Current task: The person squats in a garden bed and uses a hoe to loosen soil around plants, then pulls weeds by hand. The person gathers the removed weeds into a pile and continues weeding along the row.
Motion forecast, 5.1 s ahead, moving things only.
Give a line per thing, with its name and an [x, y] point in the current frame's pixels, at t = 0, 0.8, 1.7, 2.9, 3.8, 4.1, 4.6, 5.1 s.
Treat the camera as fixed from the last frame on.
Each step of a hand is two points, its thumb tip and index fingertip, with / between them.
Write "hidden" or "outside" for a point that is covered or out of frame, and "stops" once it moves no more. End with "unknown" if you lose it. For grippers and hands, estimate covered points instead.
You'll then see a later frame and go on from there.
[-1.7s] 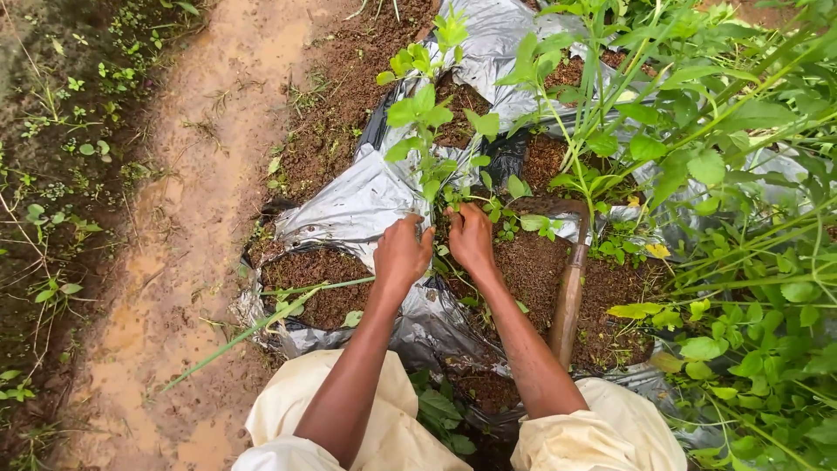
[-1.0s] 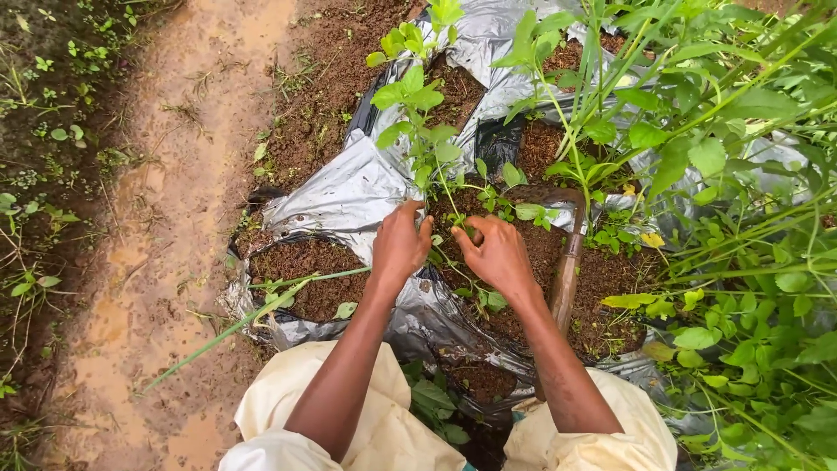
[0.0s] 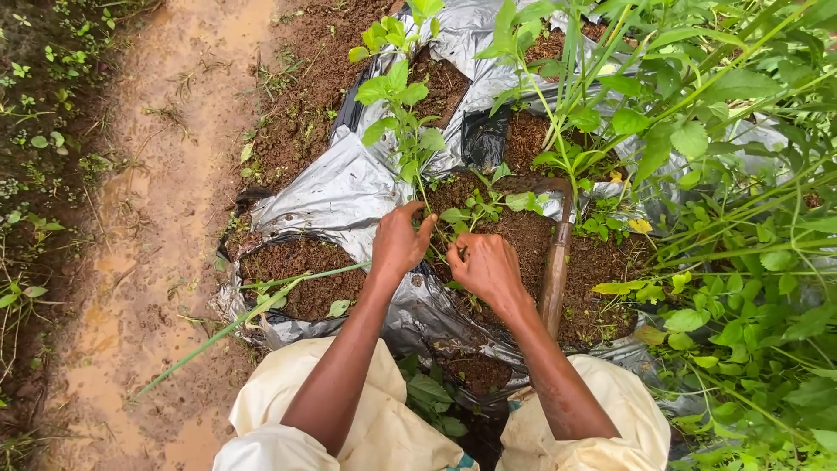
tall leafy weed with roots: [402, 118] [402, 118] [431, 154] [435, 157] [469, 155] [482, 156] [548, 189] [571, 221]
thin-stemmed leafy weed: [426, 196] [485, 264] stops
left hand: [432, 220]/[426, 212] [422, 215]/[417, 207] [417, 225]/[419, 198] [422, 221]/[427, 201] [432, 226]/[436, 209] [450, 234]/[444, 214] [465, 243]/[462, 233] [458, 251]/[459, 236]
right hand: [459, 246]/[459, 259] [460, 246]/[460, 235] [435, 211]/[430, 225] [434, 216]/[430, 236] [468, 220]/[454, 236] [482, 216]/[470, 234] [492, 244]/[493, 226] [496, 245]/[495, 236]

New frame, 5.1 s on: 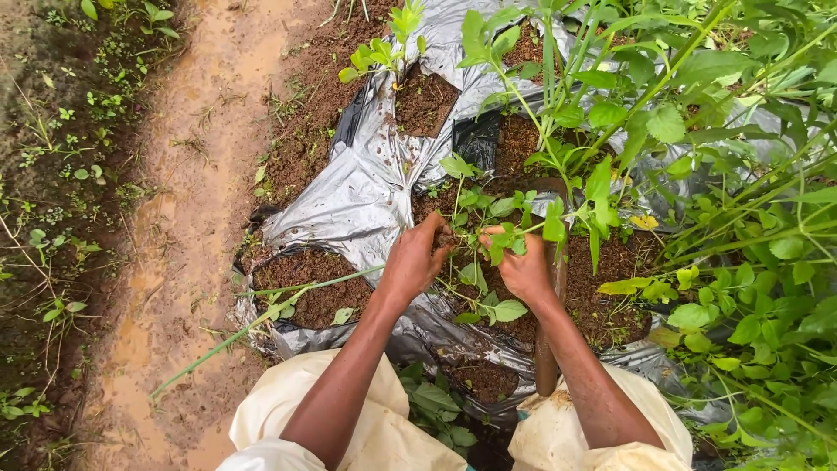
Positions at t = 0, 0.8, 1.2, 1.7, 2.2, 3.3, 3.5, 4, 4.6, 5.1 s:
tall leafy weed with roots: [560, 220] [580, 222] [581, 219] [558, 201] [531, 198] [420, 419] [438, 440] hidden hidden hidden
thin-stemmed leafy weed: [471, 262] [471, 262] [471, 262] [479, 263] [486, 271] [390, 467] [398, 460] hidden hidden hidden
left hand: [449, 256]/[450, 241] [447, 258]/[450, 246] [434, 242]/[431, 223] [492, 310]/[466, 263] [454, 286]/[469, 283] [411, 433]/[410, 399] [432, 405]/[434, 373] [428, 303]/[433, 278] [425, 261]/[431, 237] [424, 267]/[428, 244]
right hand: [490, 249]/[489, 240] [515, 234]/[517, 224] [526, 232]/[528, 224] [529, 235]/[524, 246] [519, 270]/[514, 264] [434, 399]/[436, 377] [455, 390]/[451, 362] [459, 269]/[455, 263] [457, 233]/[451, 229] [497, 246]/[490, 238]

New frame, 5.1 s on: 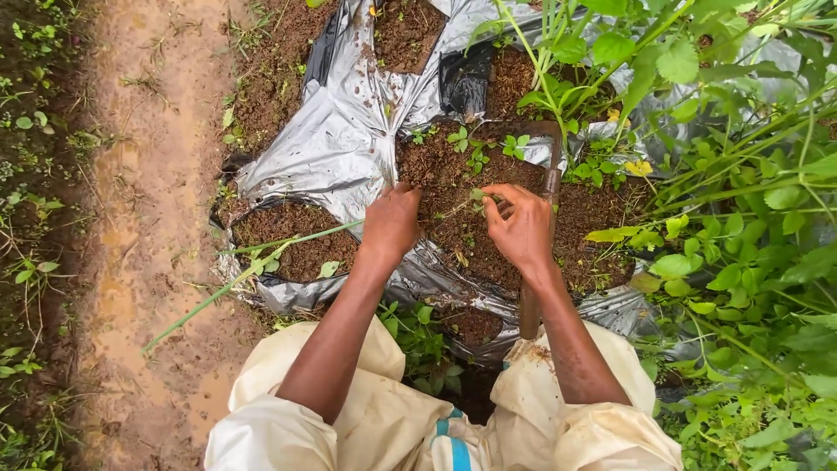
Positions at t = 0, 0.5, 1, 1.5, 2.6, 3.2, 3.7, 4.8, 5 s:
bunch of small weed seedlings: [476, 148] [476, 148] [476, 148] [476, 148] [494, 152] [501, 177] [515, 155] [465, 151] [427, 124]
left hand: [414, 224]/[419, 199] [396, 220]/[415, 210] [425, 241]/[442, 220] [464, 211]/[462, 193] [480, 170]/[474, 144] [479, 190]/[487, 187] [503, 181]/[504, 150] [464, 172]/[467, 163] [434, 144]/[427, 133]
right hand: [492, 202]/[485, 193] [482, 219]/[471, 212] [480, 245]/[470, 234] [501, 211]/[489, 200] [542, 190]/[547, 183] [541, 189]/[547, 184] [540, 188]/[546, 185] [535, 190]/[543, 189] [529, 195]/[535, 192]

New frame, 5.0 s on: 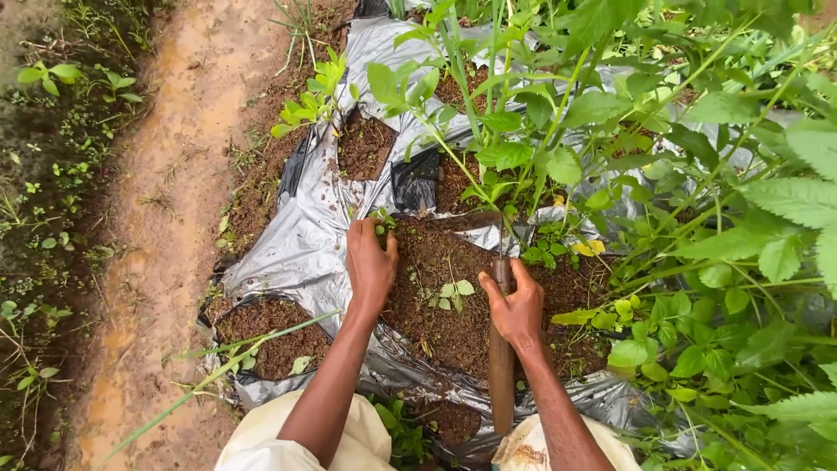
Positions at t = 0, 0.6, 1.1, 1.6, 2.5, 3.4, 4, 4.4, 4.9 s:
wooden-handled hand hoe: [502, 290] [498, 291] [504, 299] [520, 338] outside outside outside outside outside
bunch of small weed seedlings: [382, 221] [397, 230] [450, 280] [462, 297] outside hidden hidden hidden hidden
left hand: [391, 238]/[384, 228] [398, 247]/[395, 241] [442, 286]/[444, 267] [449, 315]/[460, 305] outside outside outside outside [332, 461]/[349, 432]
right hand: [486, 279]/[493, 276] [482, 281]/[489, 274] [486, 283]/[492, 274] [501, 324]/[510, 312] outside outside outside outside outside

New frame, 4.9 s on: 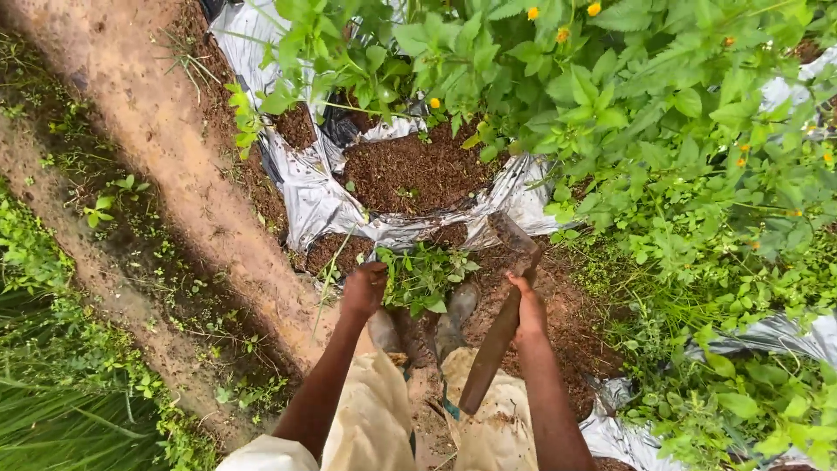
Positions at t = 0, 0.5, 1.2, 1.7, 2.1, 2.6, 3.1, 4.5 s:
wooden-handled hand hoe: [507, 314] [485, 287] [451, 292] [446, 297] [441, 299] [435, 295] [444, 302] [458, 165]
small weed sprig: [407, 195] [410, 188] [397, 227] [402, 206] [394, 218] [397, 219] hidden hidden
left hand: [387, 278]/[387, 265] [407, 198]/[409, 186] [396, 230]/[396, 222] [406, 214]/[402, 206] [395, 220]/[390, 214] [391, 221]/[392, 217] [398, 315]/[410, 291] [411, 166]/[419, 164]
right hand: [509, 278]/[511, 289] [486, 272]/[488, 270] [451, 272]/[453, 268] [446, 285]/[448, 285] [439, 282]/[442, 282] [434, 279]/[436, 274] [448, 283]/[450, 277] [448, 162]/[453, 155]

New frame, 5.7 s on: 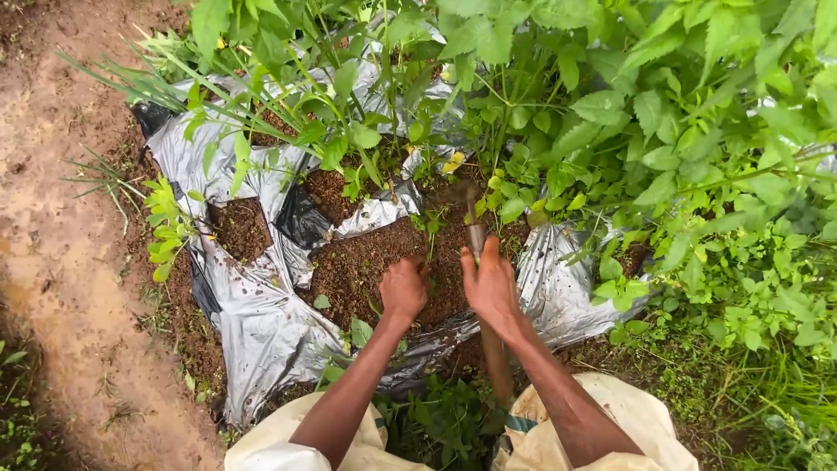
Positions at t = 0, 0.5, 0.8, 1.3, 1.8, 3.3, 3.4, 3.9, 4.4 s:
wooden-handled hand hoe: [483, 266] [491, 252] [489, 251] [495, 265] [506, 251] [479, 294] [482, 288] [511, 260] [517, 257]
slender weed seedling: [430, 233] [433, 241] [435, 251] [440, 255] [443, 267] hidden hidden hidden hidden
left hand: [430, 271]/[429, 264] [433, 274]/[433, 265] [436, 275]/[435, 267] [433, 284]/[435, 281] [448, 307]/[448, 303] [421, 240]/[428, 233] [425, 239]/[430, 228] [437, 251]/[443, 247] [452, 256]/[457, 250]
right hand: [471, 256]/[477, 251] [475, 250]/[481, 245] [476, 247]/[482, 243] [483, 259]/[485, 256] [495, 246]/[497, 245] [472, 273]/[467, 279] [475, 272]/[470, 276] [508, 248]/[500, 248] [511, 244]/[503, 242]

